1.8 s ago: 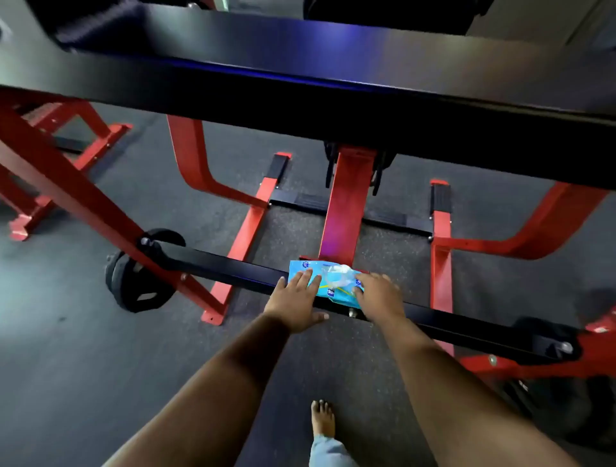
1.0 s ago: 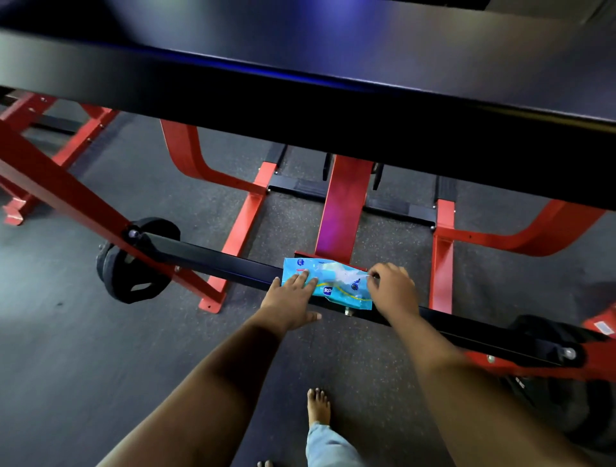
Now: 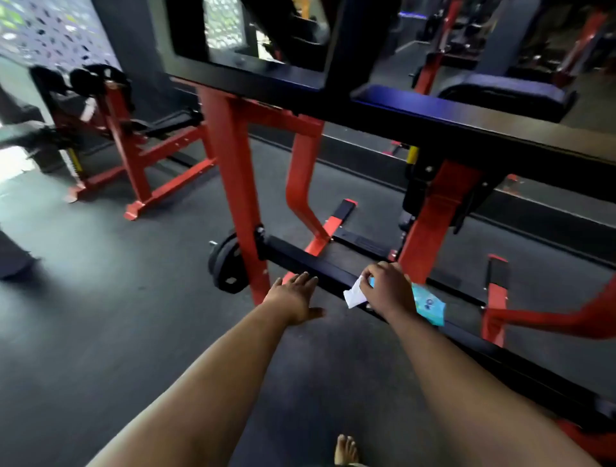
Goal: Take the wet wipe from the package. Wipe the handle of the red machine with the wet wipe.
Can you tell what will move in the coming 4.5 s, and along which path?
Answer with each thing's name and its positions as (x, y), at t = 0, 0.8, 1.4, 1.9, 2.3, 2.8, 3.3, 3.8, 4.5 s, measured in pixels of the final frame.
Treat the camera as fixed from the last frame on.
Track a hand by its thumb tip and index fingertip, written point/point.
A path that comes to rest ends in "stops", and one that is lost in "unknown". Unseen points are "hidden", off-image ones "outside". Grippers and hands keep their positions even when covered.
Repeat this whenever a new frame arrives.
white wet wipe: (355, 294) (110, 281) (111, 187) (136, 134) (170, 101) (201, 75) (227, 59) (234, 49) (218, 36)
left hand: (325, 309)/(316, 271) (73, 280)/(61, 251) (73, 179)/(68, 162) (109, 124)/(112, 112) (153, 95)/(154, 87) (189, 71)/(190, 65) (216, 58)/(215, 54) (224, 50)/(220, 47) (212, 38)/(204, 38)
right hand: (366, 282)/(368, 284) (108, 255)/(114, 256) (111, 167)/(117, 169) (142, 119)/(145, 123) (175, 91)/(176, 94) (206, 66)/(207, 69) (230, 50)/(230, 53) (236, 41)/(236, 44) (218, 30)/(218, 32)

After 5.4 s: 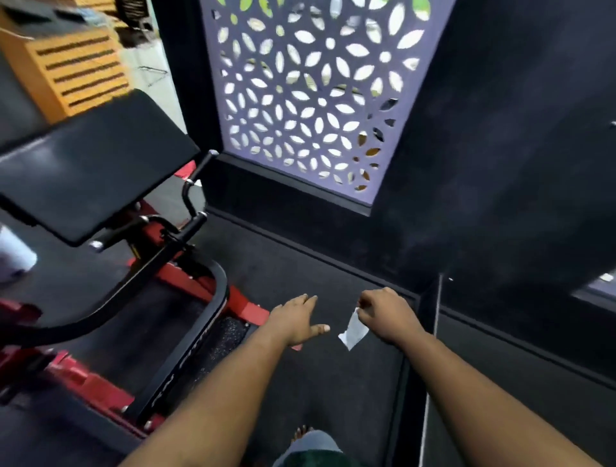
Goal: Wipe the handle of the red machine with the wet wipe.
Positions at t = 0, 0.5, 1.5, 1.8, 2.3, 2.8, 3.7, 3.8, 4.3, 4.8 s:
white wet wipe: (354, 331) (270, 252) (196, 182) (196, 179) (188, 192) (181, 177) (152, 171) (160, 178) (150, 152) (180, 170)
left hand: (328, 326)/(312, 293) (254, 259)/(244, 239) (174, 178)/(176, 190) (187, 169)/(193, 185) (171, 184)/(146, 180) (160, 181)/(158, 180) (118, 132)/(127, 146) (123, 159)/(156, 185) (140, 162)/(137, 151) (169, 168)/(164, 161)
right hand: (362, 309)/(360, 310) (281, 240)/(279, 239) (203, 172)/(210, 176) (191, 142)/(190, 160) (198, 168)/(200, 164) (191, 165)/(194, 166) (156, 163)/(150, 163) (159, 169)/(153, 170) (166, 150)/(152, 144) (191, 158)/(182, 157)

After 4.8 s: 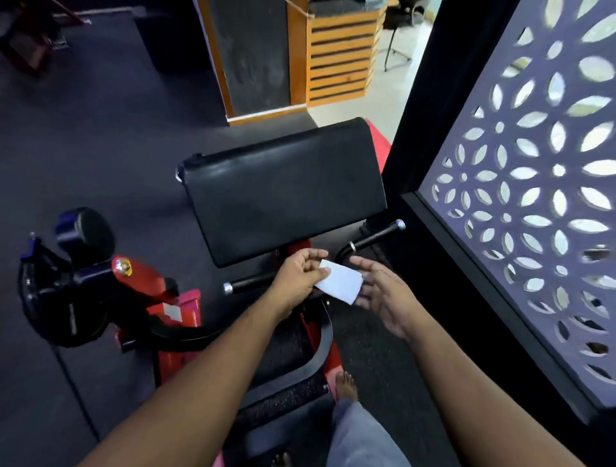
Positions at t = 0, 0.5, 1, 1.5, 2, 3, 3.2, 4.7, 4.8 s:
white wet wipe: (339, 281) (369, 239) (346, 249) (355, 246) (381, 232) (385, 229) (361, 241) (367, 236) (362, 240)
left hand: (327, 273)/(327, 259) (324, 269)/(319, 251) (302, 274)/(305, 258) (302, 276)/(306, 264) stops
right hand: (359, 275)/(350, 264) (374, 241)/(374, 241) (355, 259)/(345, 251) (359, 258)/(350, 245) (384, 247)/(375, 230) (366, 244)/(385, 229) (344, 256)/(360, 240) (378, 226)/(370, 234) (373, 229)/(365, 236)

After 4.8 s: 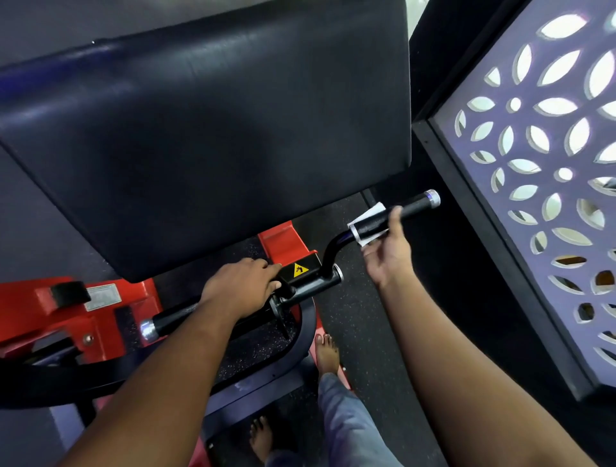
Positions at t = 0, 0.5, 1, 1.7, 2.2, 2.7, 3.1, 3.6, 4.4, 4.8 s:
white wet wipe: (369, 221) (406, 212) (417, 204) (404, 207) (388, 211) (402, 206) (422, 203) (376, 213) (416, 206) (421, 204)
right hand: (390, 207)/(373, 212) (421, 201)/(409, 202) (429, 225)/(424, 204) (377, 227)/(390, 205) (358, 243)/(379, 211) (368, 243)/(386, 202) (380, 233)/(413, 195) (361, 234)/(363, 216) (395, 225)/(416, 199) (396, 222)/(421, 199)

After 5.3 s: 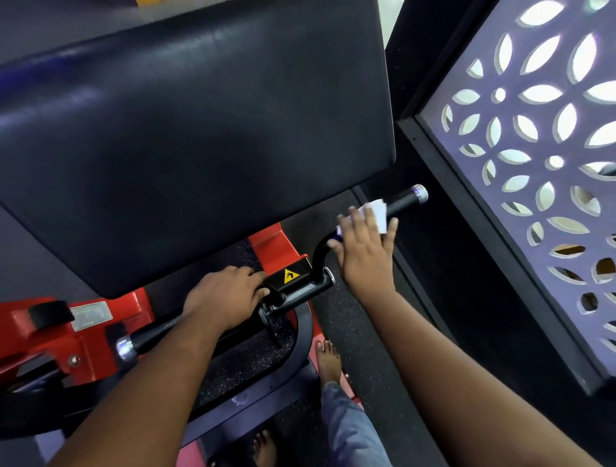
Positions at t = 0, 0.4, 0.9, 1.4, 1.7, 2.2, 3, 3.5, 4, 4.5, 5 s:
white wet wipe: (368, 218) (365, 208) (405, 193) (387, 202) (375, 213) (429, 212) (396, 245) (400, 216) (366, 220) (409, 197) (398, 203)
right hand: (334, 239)/(345, 218) (336, 262)/(346, 221) (356, 226)/(388, 209) (379, 233)/(374, 201) (383, 229)/(367, 217) (442, 217)/(438, 212) (408, 247)/(403, 237) (434, 193)/(398, 192) (403, 197)/(368, 205) (384, 193)/(416, 204) (363, 229)/(382, 199)

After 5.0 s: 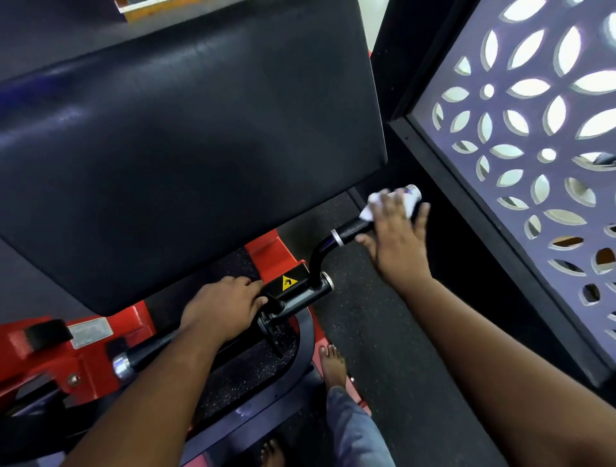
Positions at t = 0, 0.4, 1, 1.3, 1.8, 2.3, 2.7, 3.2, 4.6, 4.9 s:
white wet wipe: (391, 204) (365, 217) (371, 209) (353, 220) (398, 199) (354, 255) (338, 235) (356, 223) (183, 321) (212, 306)
left hand: (265, 294)/(261, 280) (265, 296)/(261, 281) (266, 294)/(262, 280) (266, 294)/(261, 280) (265, 294)/(260, 283) (266, 295)/(263, 281) (265, 294)/(263, 278) (264, 295)/(261, 279) (113, 287)/(110, 242) (121, 270)/(103, 216)
right hand: (358, 233)/(375, 201) (335, 265)/(351, 219) (351, 250)/(365, 209) (326, 266)/(341, 225) (376, 231)/(396, 192) (367, 257)/(353, 245) (350, 255)/(331, 233) (375, 238)/(357, 216) (179, 340)/(166, 318) (184, 334)/(204, 304)

